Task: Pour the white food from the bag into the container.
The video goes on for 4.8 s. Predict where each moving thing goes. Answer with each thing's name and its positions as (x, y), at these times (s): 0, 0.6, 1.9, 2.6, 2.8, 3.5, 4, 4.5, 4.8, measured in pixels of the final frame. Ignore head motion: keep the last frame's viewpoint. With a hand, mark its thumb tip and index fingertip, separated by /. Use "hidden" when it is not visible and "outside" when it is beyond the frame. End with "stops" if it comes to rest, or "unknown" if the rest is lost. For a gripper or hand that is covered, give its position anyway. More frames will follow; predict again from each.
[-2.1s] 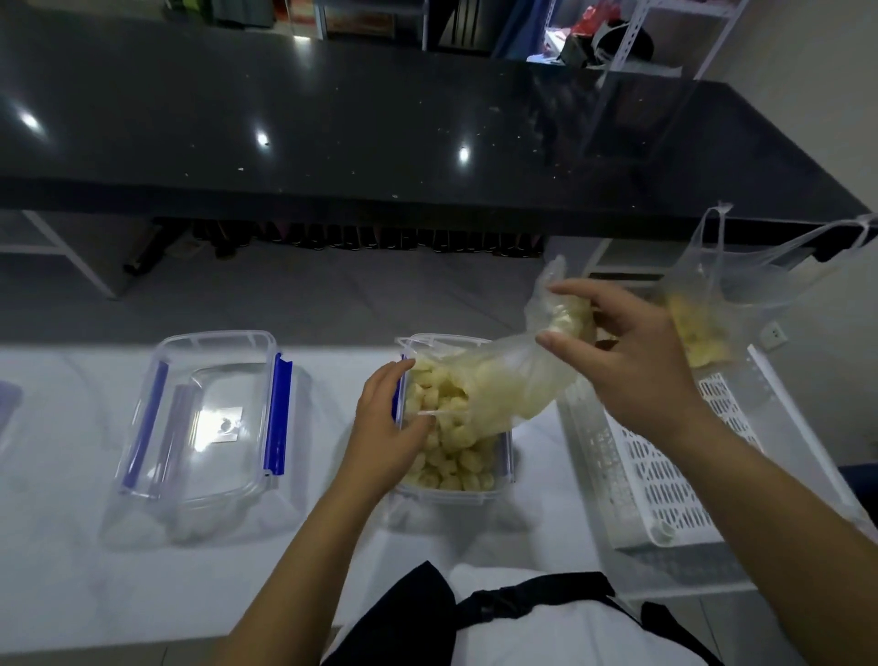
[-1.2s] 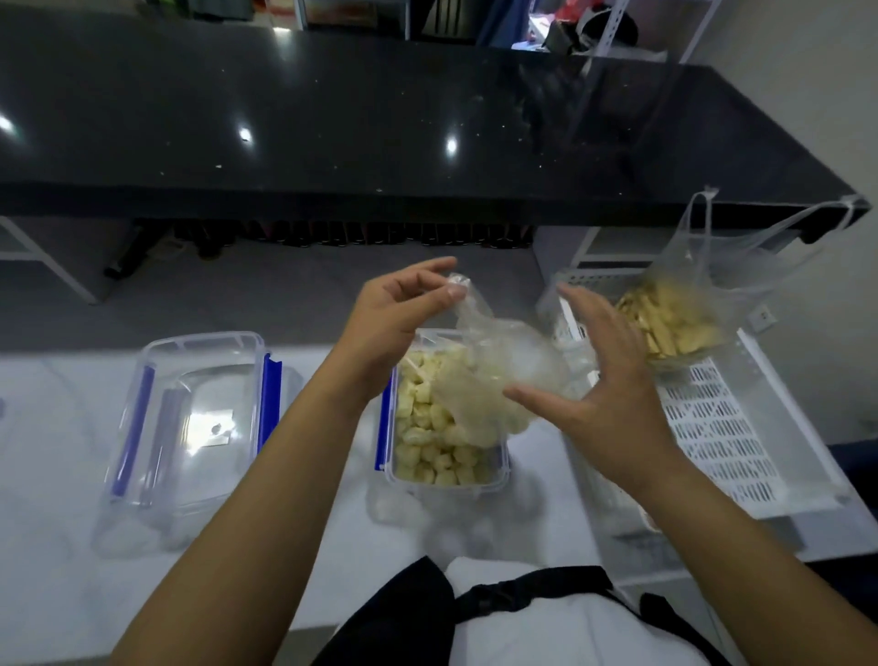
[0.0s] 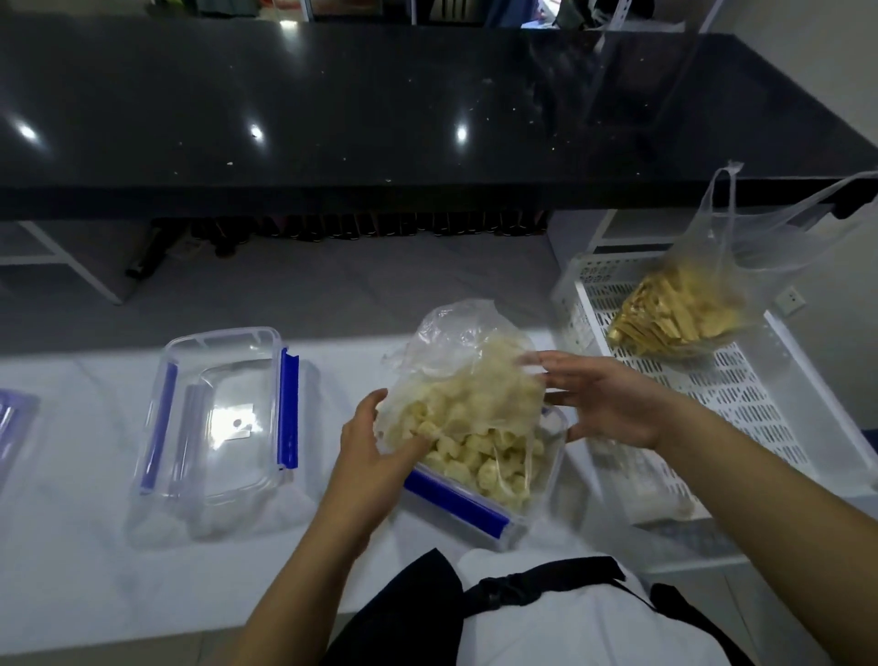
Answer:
clear plastic bag for white food: (466, 378) (471, 361) (501, 296) (535, 281) (551, 276) (761, 402) (717, 441) (741, 448) (734, 452)
left hand: (429, 431)/(389, 384) (435, 322)/(443, 307) (457, 325)/(460, 312) (431, 290)/(438, 271) (438, 285)/(446, 262) (699, 421)/(717, 379) (716, 435)/(690, 387) (724, 439)/(703, 376) (680, 439)/(635, 361)
right hand: (539, 370)/(515, 363) (521, 325)/(522, 326) (561, 335)/(549, 330) (622, 335)/(612, 329) (641, 330)/(631, 323) (852, 367)/(860, 363) (721, 442)/(709, 393) (734, 443)/(715, 388) (793, 443)/(761, 362)

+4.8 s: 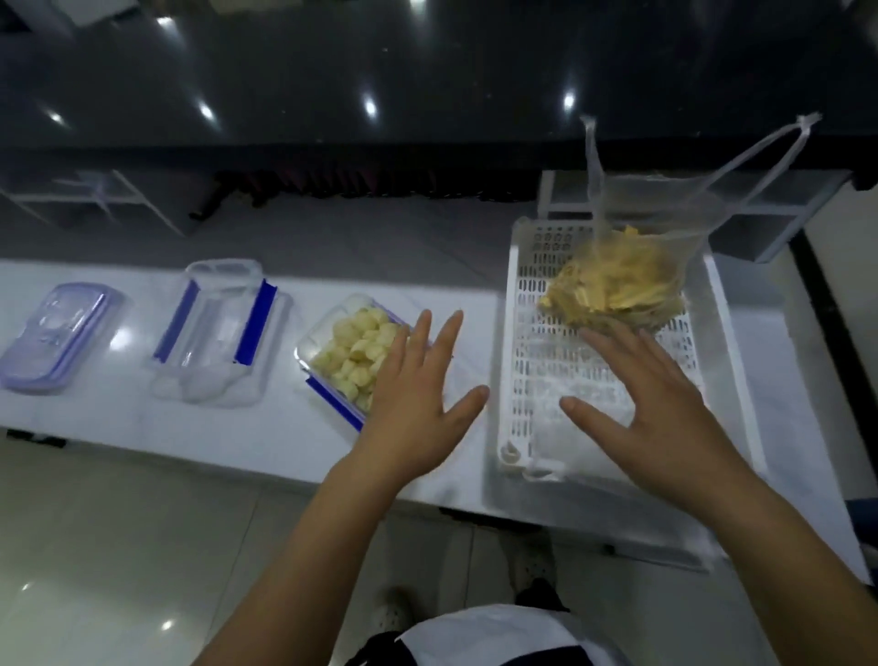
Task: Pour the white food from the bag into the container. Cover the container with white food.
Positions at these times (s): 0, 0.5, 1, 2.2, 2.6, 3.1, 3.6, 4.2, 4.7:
clear container with blue clips for white food: (357, 361) (357, 361) (357, 361) (357, 361) (357, 361) (357, 361) (393, 376) (379, 374) (376, 380)
clear lid with blue rim: (58, 334) (58, 334) (58, 334) outside (25, 483) outside (277, 616) (362, 437) (348, 428)
left hand: (490, 383)/(464, 307) (97, 565)/(55, 515) outside outside outside (251, 438)/(268, 396) (341, 363)/(352, 319) (318, 387)/(328, 340) (314, 387)/(326, 340)
right hand: (568, 398)/(584, 324) (112, 562)/(127, 473) outside/(6, 405) outside outside/(28, 446) outside/(220, 653) (157, 613)/(312, 581) (288, 448)/(376, 397) (272, 431)/(359, 384)

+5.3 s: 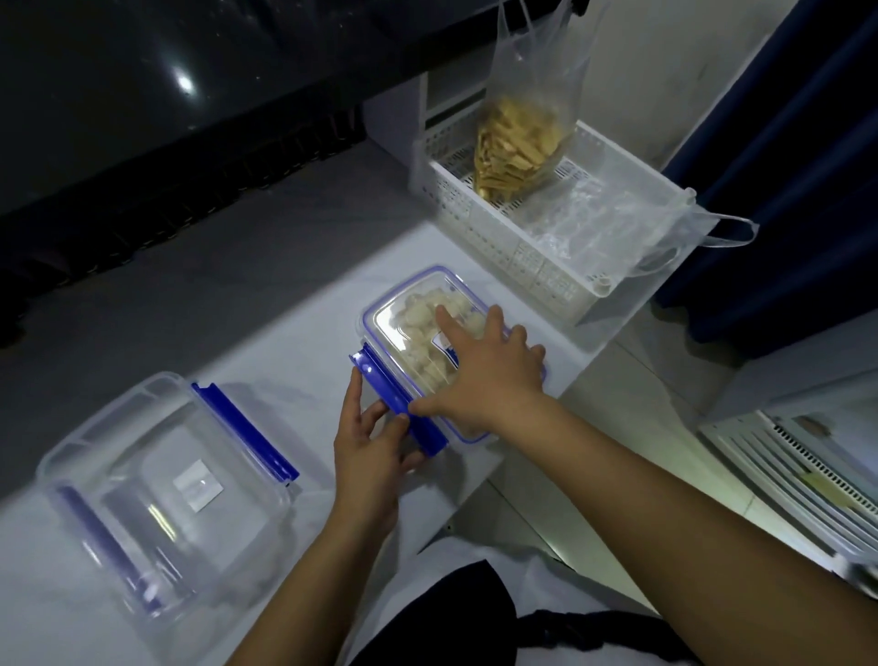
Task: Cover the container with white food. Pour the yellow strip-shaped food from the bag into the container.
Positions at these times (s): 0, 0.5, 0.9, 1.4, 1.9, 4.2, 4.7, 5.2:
clear container with blue clips for white food: (439, 364) (434, 373) (438, 376) (439, 391) (440, 391) (443, 294) stops
clear lid with blue rim: (450, 353) (438, 364) (441, 368) (440, 384) (439, 383) (424, 288) stops
clear plastic bag for yellow strips: (524, 126) (524, 126) (524, 126) (524, 126) (524, 126) (572, 73) (472, 408) outside
left hand: (405, 405)/(361, 363) (393, 406)/(377, 373) (434, 403)/(376, 358) (408, 422)/(362, 371) (408, 423)/(360, 369) outside unknown
right hand: (406, 407)/(444, 303) (416, 429)/(442, 323) (452, 412)/(446, 334) (484, 379)/(483, 349) (485, 370)/(485, 339) (662, 83)/(679, 37) (637, 375)/(463, 396) outside

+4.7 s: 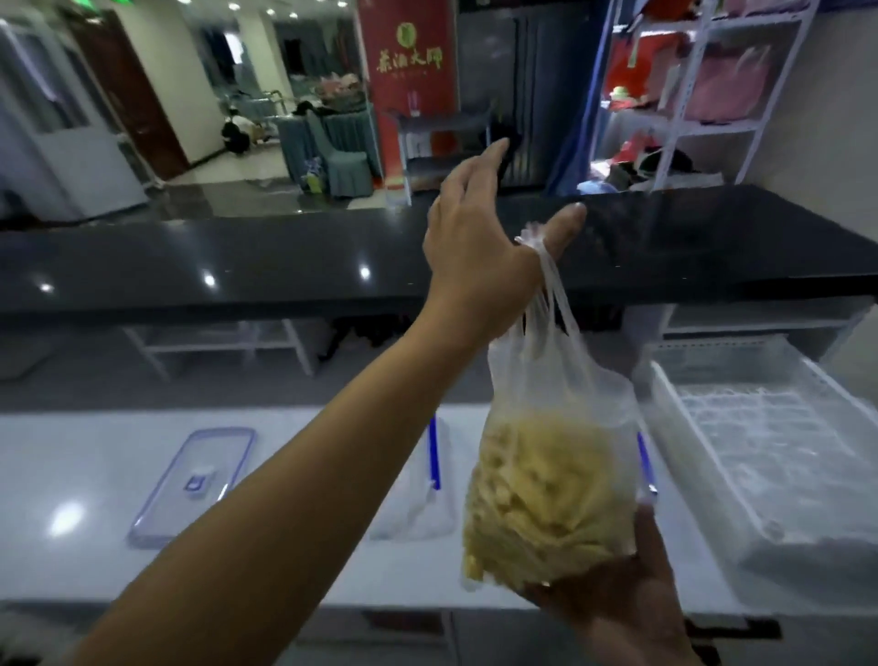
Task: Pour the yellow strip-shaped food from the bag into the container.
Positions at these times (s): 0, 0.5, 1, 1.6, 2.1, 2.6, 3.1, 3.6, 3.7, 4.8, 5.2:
clear plastic bag for yellow strips: (551, 474) (327, 561) (245, 451) (424, 431) (474, 433) (470, 428) (470, 430) (443, 437) (446, 433) (461, 416) (432, 429)
left hand: (589, 201)/(510, 141) (236, 330)/(169, 252) (197, 271)/(170, 231) (306, 351)/(316, 307) (359, 398)/(356, 365) (363, 394)/(366, 364) (359, 393)/(368, 367) (349, 394)/(360, 369) (350, 395)/(360, 369) (364, 407)/(379, 388) (340, 430)/(352, 412)
right hand: (642, 480)/(547, 455) (383, 533)/(337, 540) (282, 480)/(280, 480) (430, 452)/(454, 419) (451, 446)/(473, 400) (439, 433)/(478, 386) (464, 441)/(481, 397) (435, 441)/(444, 392) (440, 431)/(451, 381) (454, 407)/(456, 356) (421, 420)/(422, 377)

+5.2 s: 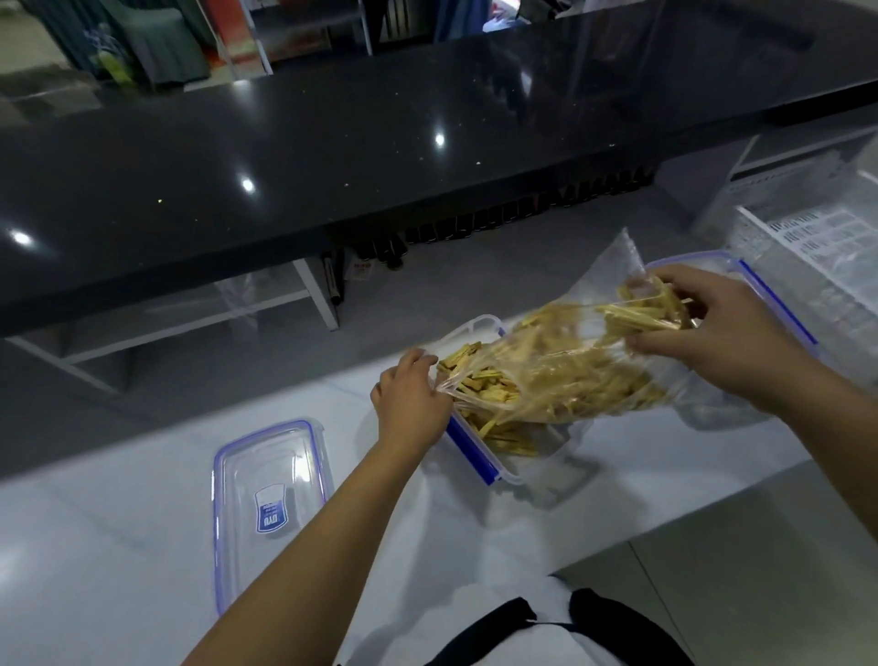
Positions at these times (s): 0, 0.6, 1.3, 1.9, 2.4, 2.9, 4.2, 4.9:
clear plastic bag for yellow strips: (576, 350) (509, 405) (503, 409) (520, 393) (528, 393) (528, 364) (522, 317) (502, 264)
clear container with blue clips for yellow strips: (501, 409) (488, 475) (488, 467) stops
left hand: (439, 386)/(436, 358) (445, 517)/(416, 467) (471, 361)/(469, 306) (446, 368)/(450, 330) (480, 327)/(477, 328) (439, 289)/(446, 286) (461, 348)/(471, 351) (431, 321)/(439, 324)
right hand: (625, 346)/(623, 290) (543, 377)/(518, 328) (539, 371)/(511, 340) (541, 354)/(527, 331) (564, 341)/(545, 299) (628, 350)/(620, 348) (593, 356)/(574, 357) (575, 313)/(552, 319)

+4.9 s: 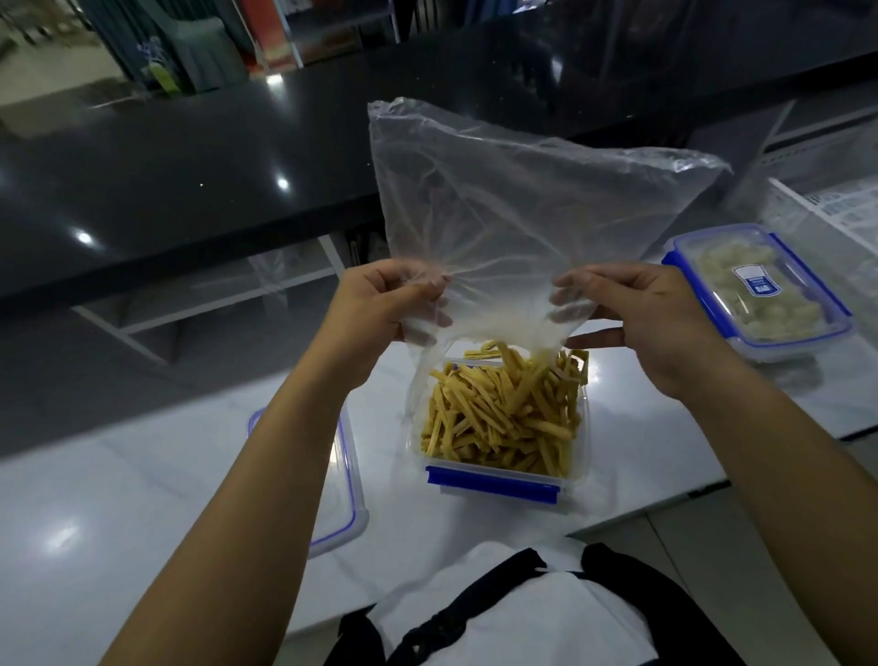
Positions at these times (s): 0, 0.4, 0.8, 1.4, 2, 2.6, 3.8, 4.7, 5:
clear plastic bag for yellow strips: (508, 227) (491, 199) (468, 163) (497, 203) (535, 220) (524, 184) (720, 537) outside outside
left hand: (440, 282)/(447, 284) (423, 275)/(437, 272) (385, 251)/(398, 247) (404, 266)/(415, 269) (366, 223)/(370, 203) (415, 244)/(425, 249) (627, 582)/(634, 509) outside outside
right hand: (580, 275)/(557, 281) (572, 262)/(546, 273) (548, 240)/(521, 252) (558, 270)/(555, 266) (593, 216)/(597, 196) (609, 228)/(604, 231) (837, 558)/(835, 527) outside outside

